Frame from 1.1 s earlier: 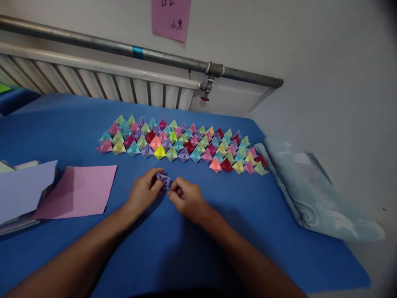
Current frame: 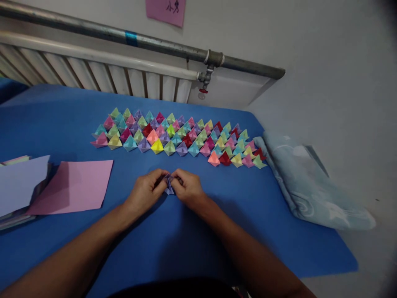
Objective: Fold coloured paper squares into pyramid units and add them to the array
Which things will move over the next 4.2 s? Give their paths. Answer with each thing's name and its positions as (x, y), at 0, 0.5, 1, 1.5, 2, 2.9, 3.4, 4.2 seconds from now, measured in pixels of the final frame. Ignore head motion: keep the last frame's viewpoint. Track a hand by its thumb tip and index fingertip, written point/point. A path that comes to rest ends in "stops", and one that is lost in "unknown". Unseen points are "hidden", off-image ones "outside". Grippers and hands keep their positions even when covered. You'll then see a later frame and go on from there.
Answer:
purple origami unit: (169, 185) (168, 186) (161, 171) (165, 174) (168, 185) (168, 184) (167, 185) (170, 182)
left hand: (168, 179)/(171, 179) (167, 178)/(169, 177) (163, 171)/(159, 165) (171, 179)/(167, 170) (165, 182)/(170, 179) (166, 177)/(166, 180) stops
right hand: (172, 179)/(171, 183) (169, 177)/(171, 182) (162, 183)/(168, 169) (169, 176)/(171, 166) (170, 185)/(166, 176) (171, 178)/(170, 181) (171, 177)/(169, 182) (174, 176)/(175, 183)

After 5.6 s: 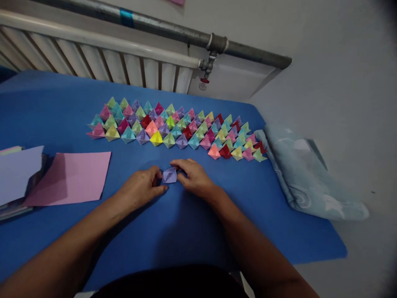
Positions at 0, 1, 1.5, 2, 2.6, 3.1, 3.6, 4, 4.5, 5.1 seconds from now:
left hand: (165, 186)/(160, 181) (164, 179)/(167, 175) (162, 178)/(166, 176) (164, 177)/(166, 171) (156, 176)/(155, 176) (161, 176)/(158, 177) (160, 173)/(158, 174) (161, 169)/(158, 175) (161, 170)/(160, 172) (151, 177)/(160, 179)
right hand: (178, 174)/(167, 165) (175, 181)/(169, 178) (178, 180)/(168, 179) (177, 181)/(167, 181) (182, 178)/(167, 177) (176, 179)/(165, 181) (177, 178)/(166, 178) (176, 179)/(166, 177) (175, 178)/(166, 175) (178, 180)/(166, 179)

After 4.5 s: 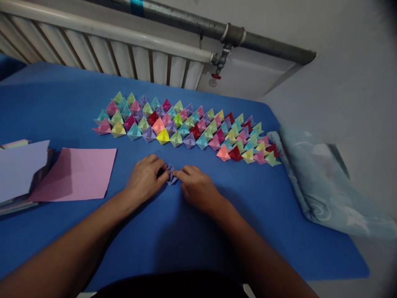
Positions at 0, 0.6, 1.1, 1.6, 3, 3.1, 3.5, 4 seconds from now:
left hand: (167, 170)/(165, 173) (157, 178)/(166, 180) (161, 179)/(170, 180) (159, 179)/(171, 179) (167, 172)/(164, 177) (168, 172)/(165, 176) (159, 173)/(163, 172) (160, 171)/(163, 172)
right hand: (182, 180)/(172, 176) (185, 182)/(172, 180) (183, 180)/(173, 182) (183, 183)/(170, 177) (175, 171)/(174, 174) (176, 173)/(176, 174) (180, 184)/(172, 181) (168, 188)/(168, 183)

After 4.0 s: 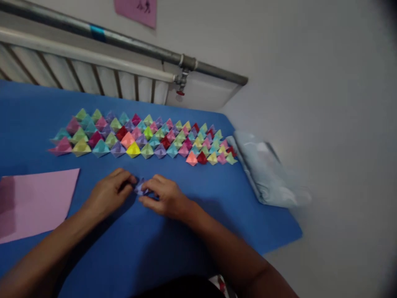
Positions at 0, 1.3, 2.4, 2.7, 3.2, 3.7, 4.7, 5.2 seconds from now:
purple origami unit: (141, 188) (140, 188) (177, 161) stops
left hand: (129, 183)/(133, 184) (120, 176)/(126, 174) (124, 177)/(128, 175) (126, 176)/(129, 176) stops
right hand: (137, 199)/(138, 194) (137, 202)/(137, 198) (181, 164)/(177, 165) (183, 162)/(179, 163) (182, 161)/(179, 160) (173, 177)/(169, 178) (178, 170)/(175, 166) (178, 170)/(176, 168)

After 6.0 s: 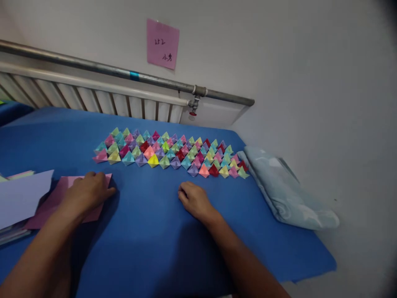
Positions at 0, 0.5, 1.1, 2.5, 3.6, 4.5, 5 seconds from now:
pink paper square: (68, 199) (66, 195) (140, 215) (155, 246) (156, 235) (152, 238) (150, 234)
left hand: (113, 183)/(104, 181) (107, 182)/(107, 182) (130, 244)/(148, 224) (124, 285)/(133, 266) (143, 274)/(156, 261) (151, 276)/(154, 266) (154, 264)/(151, 260)
right hand: (181, 191)/(179, 194) (181, 190)/(179, 193) (179, 214)/(173, 205) (178, 268)/(168, 263) (178, 246)/(175, 220) (177, 260)/(170, 257) (177, 254)/(177, 256)

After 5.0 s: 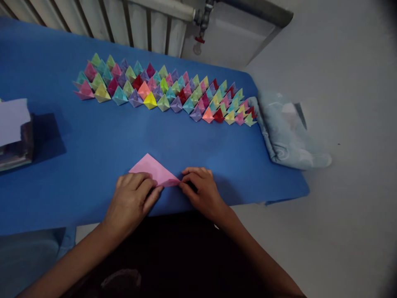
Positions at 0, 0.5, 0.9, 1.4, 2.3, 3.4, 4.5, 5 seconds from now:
pink paper square: (154, 172) (155, 173) (154, 172) (156, 174) (156, 174) (167, 187) (165, 177) (165, 177)
right hand: (180, 182)/(180, 184) (180, 180)/(182, 184) (183, 182)/(182, 187) (183, 186)/(183, 181) (170, 182)/(162, 177) (173, 183)/(165, 169) (186, 187)/(183, 188) (186, 182)/(186, 187)

